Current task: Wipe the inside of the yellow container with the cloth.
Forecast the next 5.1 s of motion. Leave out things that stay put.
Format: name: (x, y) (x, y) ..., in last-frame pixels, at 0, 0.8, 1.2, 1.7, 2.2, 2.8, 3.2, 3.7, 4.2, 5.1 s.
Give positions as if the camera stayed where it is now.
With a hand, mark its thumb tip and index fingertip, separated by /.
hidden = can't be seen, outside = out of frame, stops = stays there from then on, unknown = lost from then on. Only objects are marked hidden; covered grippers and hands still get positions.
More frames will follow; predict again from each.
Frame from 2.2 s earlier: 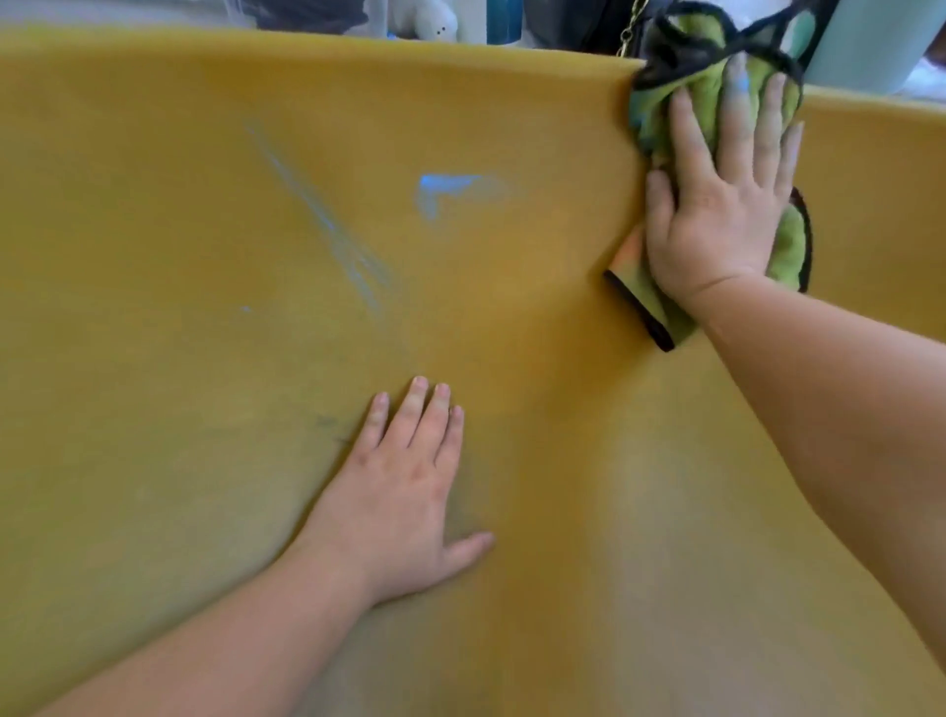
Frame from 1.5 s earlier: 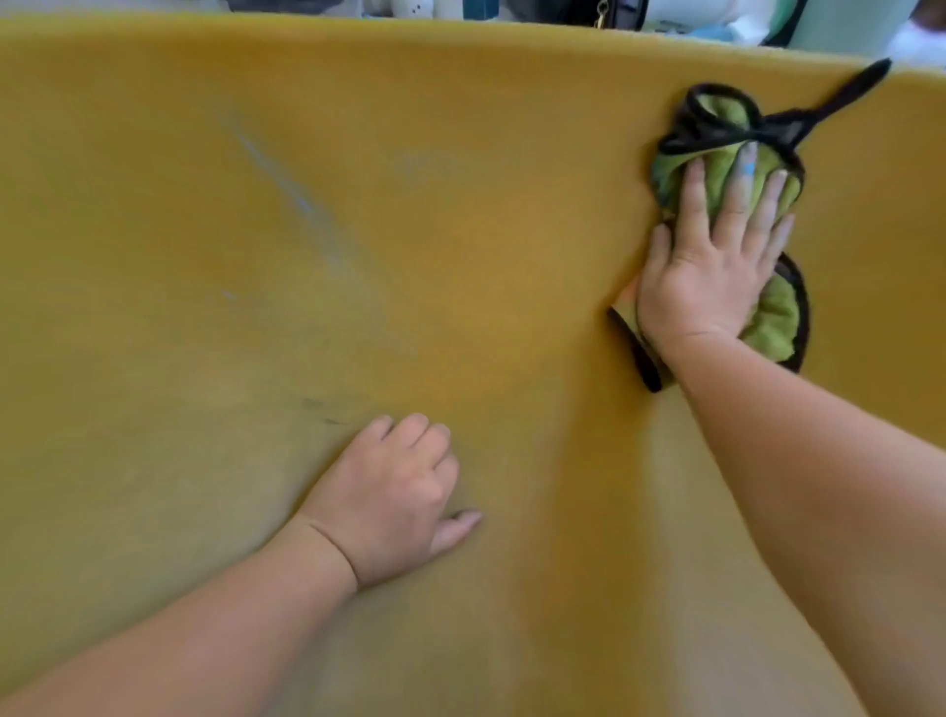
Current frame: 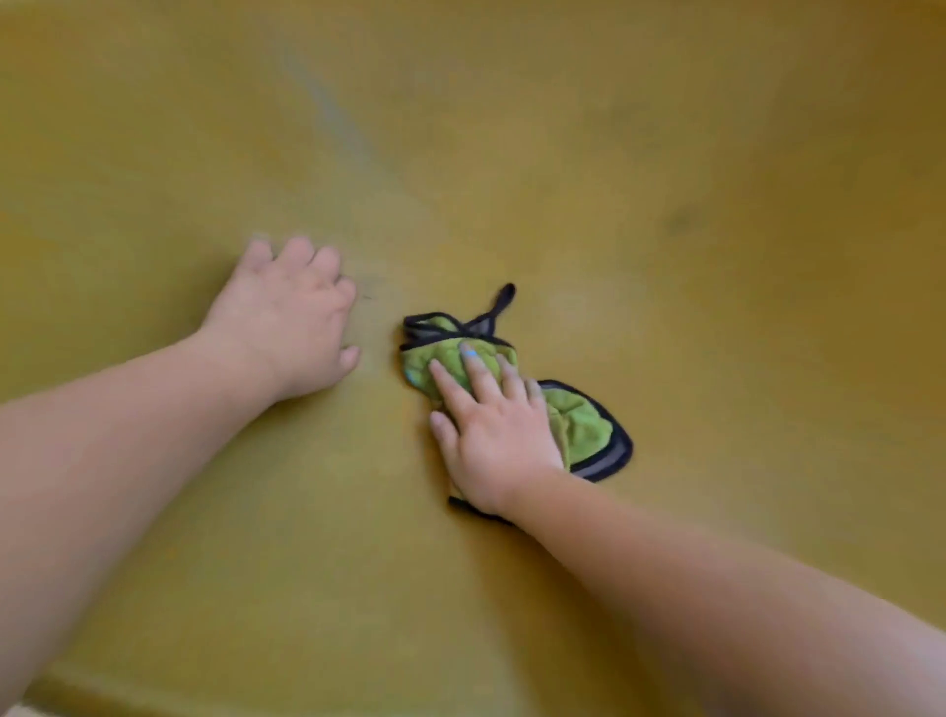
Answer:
green cloth with black trim: (510, 407) (369, 427) (577, 279) (385, 332) (295, 262) (330, 186) (310, 191) (334, 152) (510, 288) (382, 224)
left hand: (370, 345)/(340, 290) (191, 254)/(165, 187) (166, 203)/(115, 20) (151, 246)/outside (161, 259)/outside (171, 250)/outside (169, 247)/outside (163, 260)/(29, 1) (178, 239)/outside (188, 233)/(28, 8)
right hand: (436, 405)/(439, 356) (284, 442)/(281, 377) (515, 268)/(547, 231) (360, 357)/(328, 321) (253, 267)/(228, 213) (237, 146)/(258, 115) (189, 132)/(230, 147) (262, 36)/(296, 67) (424, 221)/(461, 223) (259, 214)/(253, 197)

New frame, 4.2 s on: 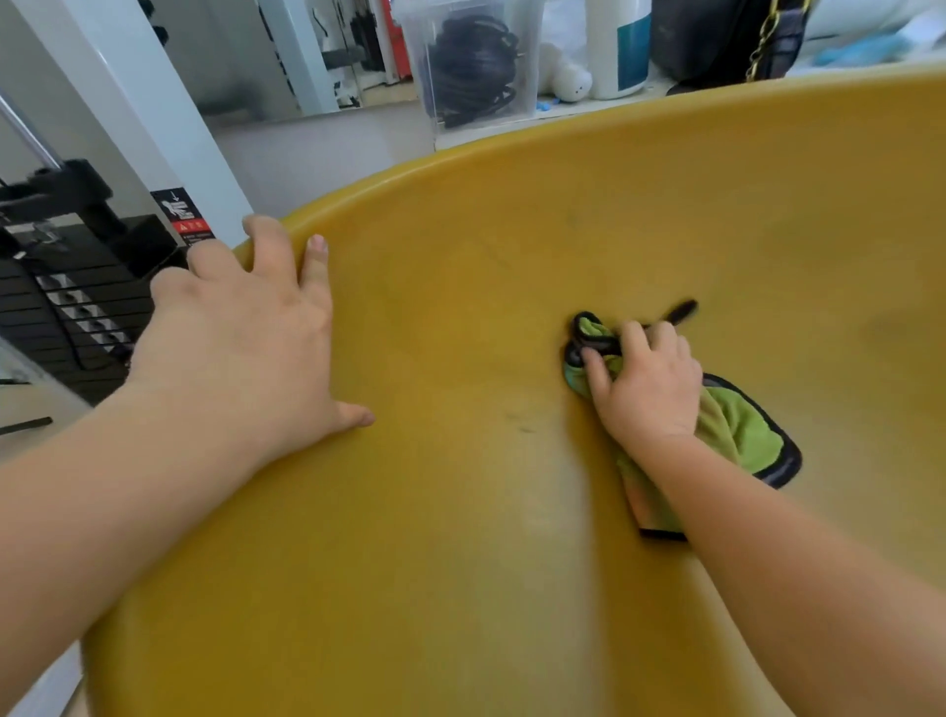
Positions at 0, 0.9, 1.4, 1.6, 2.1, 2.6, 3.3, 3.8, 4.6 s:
green cloth with black trim: (687, 421) (555, 364) (516, 351) (598, 337) (650, 438) (687, 456) (687, 520) (814, 450) (721, 560)
left hand: (396, 412)/(311, 229) (407, 408)/(308, 236) (389, 414)/(310, 234) (392, 406)/(313, 231) (388, 412)/(336, 237) (430, 447)/(423, 317) (458, 496)/(460, 360) (469, 496)/(466, 380) (491, 476)/(469, 364)
right hand: (588, 351)/(625, 347) (441, 358)/(440, 346) (389, 321)/(391, 308) (589, 215)/(610, 212) (610, 338)/(622, 322) (562, 427)/(574, 413) (535, 547)/(538, 521) (701, 355)/(720, 350) (615, 532)/(627, 491)

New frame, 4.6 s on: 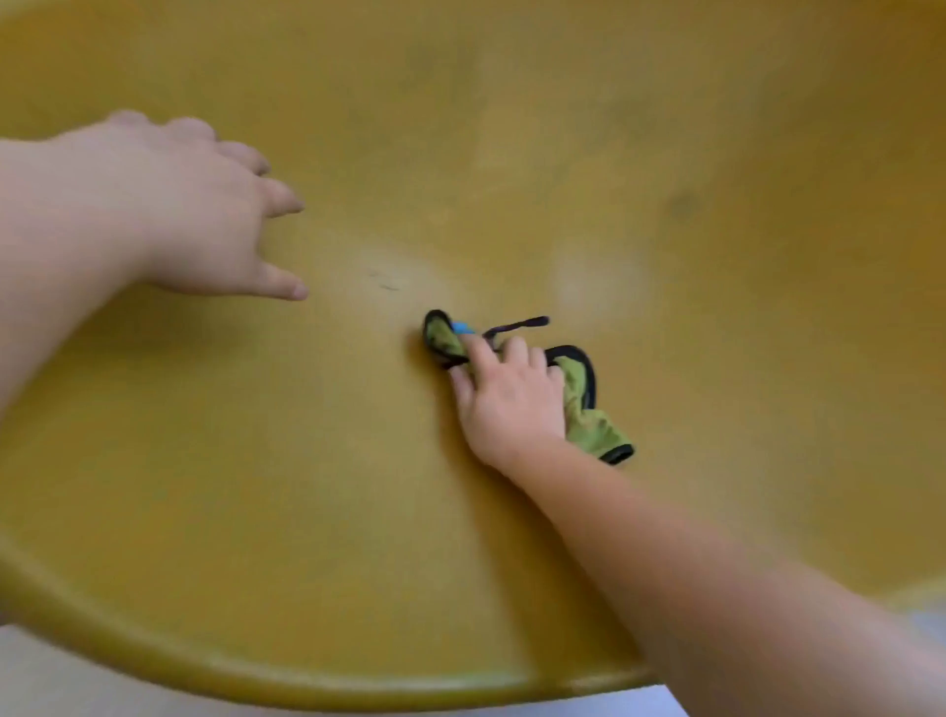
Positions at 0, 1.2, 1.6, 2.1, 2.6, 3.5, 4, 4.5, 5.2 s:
green cloth with black trim: (544, 384) (426, 462) (405, 567) (97, 500) outside outside (307, 45) (311, 23) outside
left hand: (331, 290)/(313, 196) (96, 213)/outside (105, 224)/outside outside outside outside (72, 95)/outside (91, 146)/outside (149, 172)/(59, 25)
right hand: (462, 368)/(476, 339) (334, 435)/(368, 428) (428, 426)/(477, 438) (120, 225)/(336, 301) outside outside outside outside outside/(199, 0)

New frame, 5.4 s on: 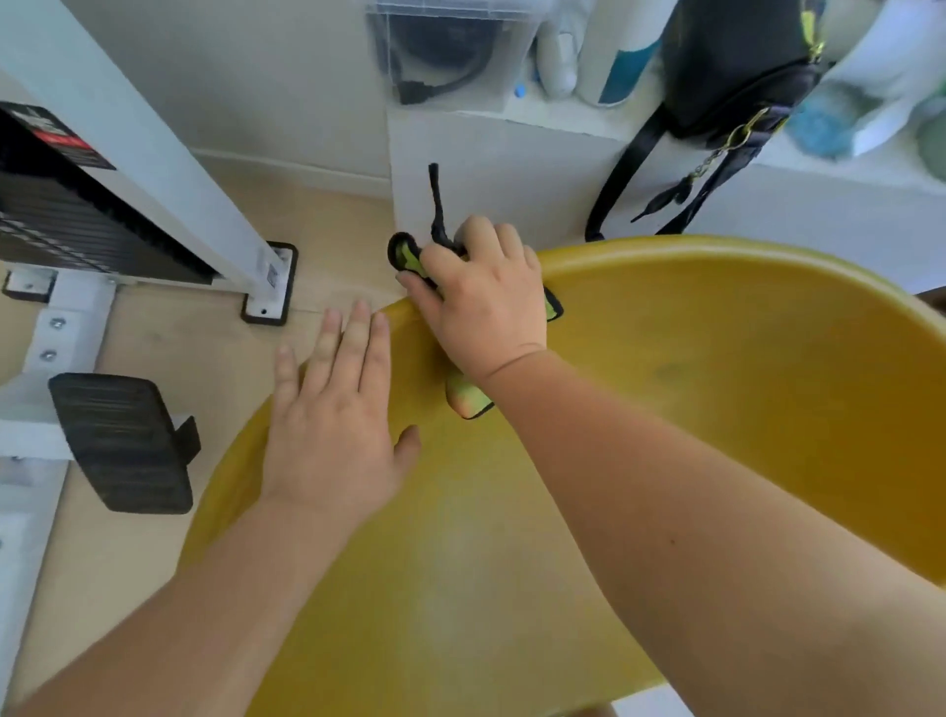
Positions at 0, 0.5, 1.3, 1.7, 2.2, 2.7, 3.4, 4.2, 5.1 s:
green cloth with black trim: (466, 310) (892, 369) (892, 367) outside outside outside (891, 588) outside (482, 427)
yellow plastic tub-shaped container with legs: (584, 473) (584, 473) (584, 473) (584, 473) (584, 473) (584, 473) (584, 473) (584, 473) (608, 481)
left hand: (417, 427)/(371, 315) (623, 338)/(594, 218) (829, 361)/(879, 253) (898, 399)/(942, 289) (868, 405)/(924, 299) (860, 398)/(929, 296) (945, 523)/outside (792, 361)/(839, 265) (431, 422)/(431, 308)
right hand: (414, 272)/(445, 278) (935, 262)/(930, 277) (920, 296)/(934, 310) outside outside outside outside/(926, 595) (938, 307)/(941, 302) (508, 321)/(551, 297)

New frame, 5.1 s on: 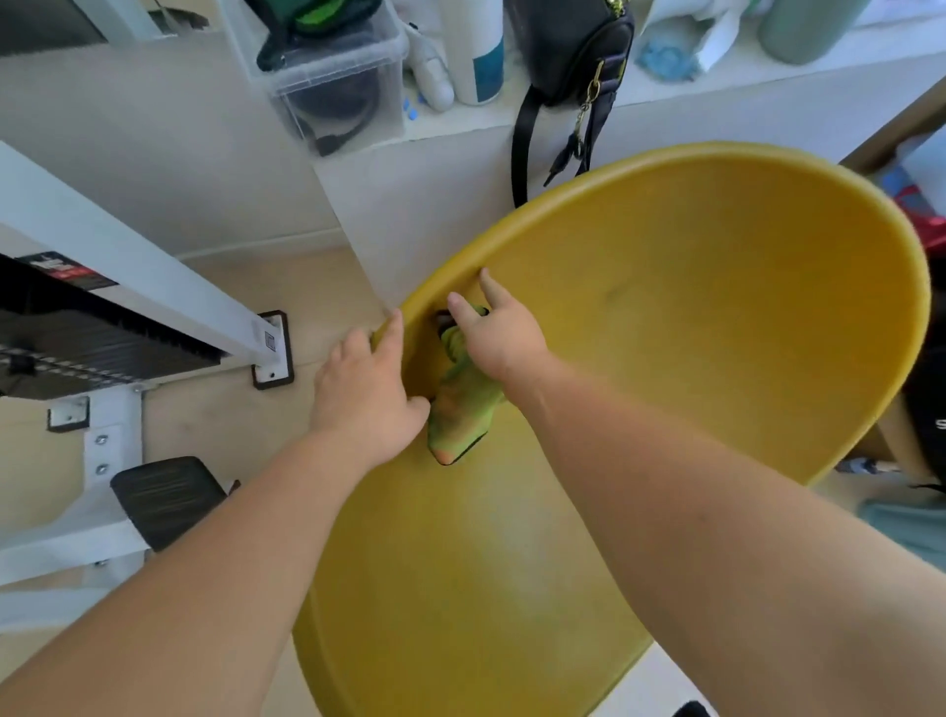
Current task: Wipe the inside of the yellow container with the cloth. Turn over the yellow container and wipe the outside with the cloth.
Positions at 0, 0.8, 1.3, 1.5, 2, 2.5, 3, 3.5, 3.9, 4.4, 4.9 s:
green cloth with black trim: (466, 387) (496, 531) (447, 614) (457, 640) outside outside (756, 606) (853, 504) (874, 512) outside outside
yellow plastic tub-shaped container with legs: (606, 414) (631, 551) (620, 561) (610, 570) (600, 607) (583, 521) (529, 440) (552, 402) (538, 394) (591, 430) (735, 436)
left hand: (420, 393)/(390, 303) (435, 666)/(398, 562) (309, 689)/(326, 591) (327, 641)/(359, 544) outside/(360, 673) outside/(366, 715) (526, 713)/(450, 673) (630, 653)/(547, 626) (672, 660)/(591, 593) (926, 565)/(863, 486) outside/(933, 373)
right hand: (454, 292)/(488, 265) (484, 434)/(513, 400) (414, 535)/(439, 541) (384, 612)/(412, 611) outside outside (677, 675)/(679, 649) (759, 580)/(747, 540) (758, 589)/(761, 546) outside outside

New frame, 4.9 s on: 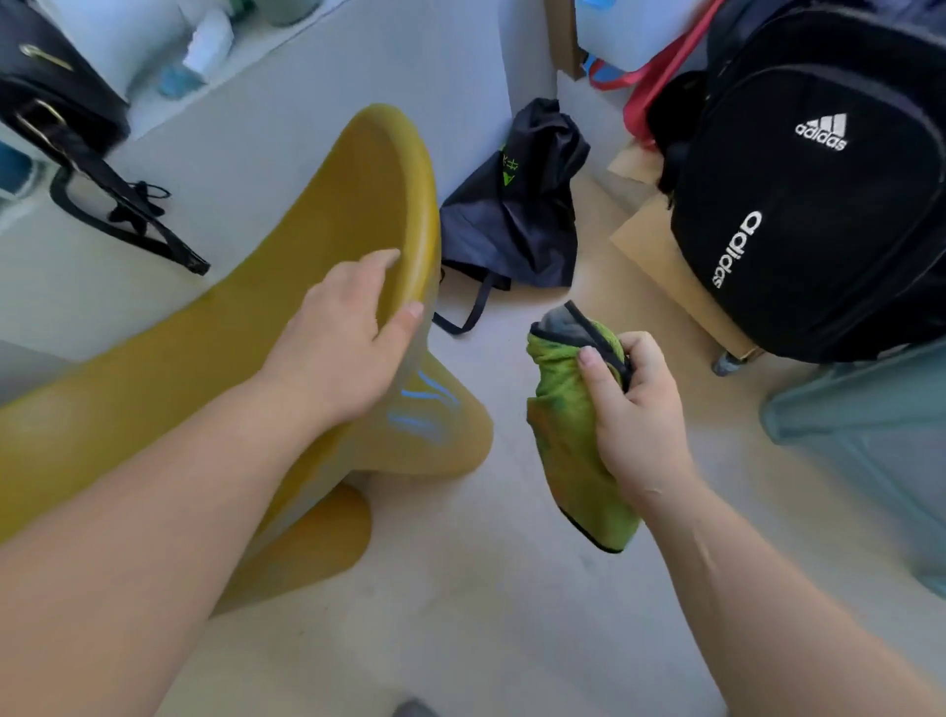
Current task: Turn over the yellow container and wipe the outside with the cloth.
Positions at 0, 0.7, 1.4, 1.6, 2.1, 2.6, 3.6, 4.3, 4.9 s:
green cloth with black trim: (581, 429) (527, 373) (545, 393) (558, 365) (540, 392) (484, 369) (466, 360) (480, 350) (472, 353)
yellow plastic tub-shaped container with legs: (266, 407) (368, 463) (497, 507) (436, 467) (492, 527) (443, 515) (457, 497) (446, 508) (463, 489)
left hand: (414, 299)/(390, 252) (433, 279)/(411, 263) (560, 386)/(514, 319) (536, 243)/(501, 202) (507, 416)/(489, 353) (480, 343)/(485, 303) (485, 344)/(484, 301) (482, 346)/(483, 305) (483, 345)/(491, 307)
right hand: (582, 351)/(593, 368) (546, 332)/(535, 329) (571, 326)/(565, 326) (583, 321)/(577, 318) (556, 344)/(551, 340) (479, 347)/(461, 327) (465, 332)/(452, 315) (488, 349)/(476, 325) (482, 341)/(467, 318)

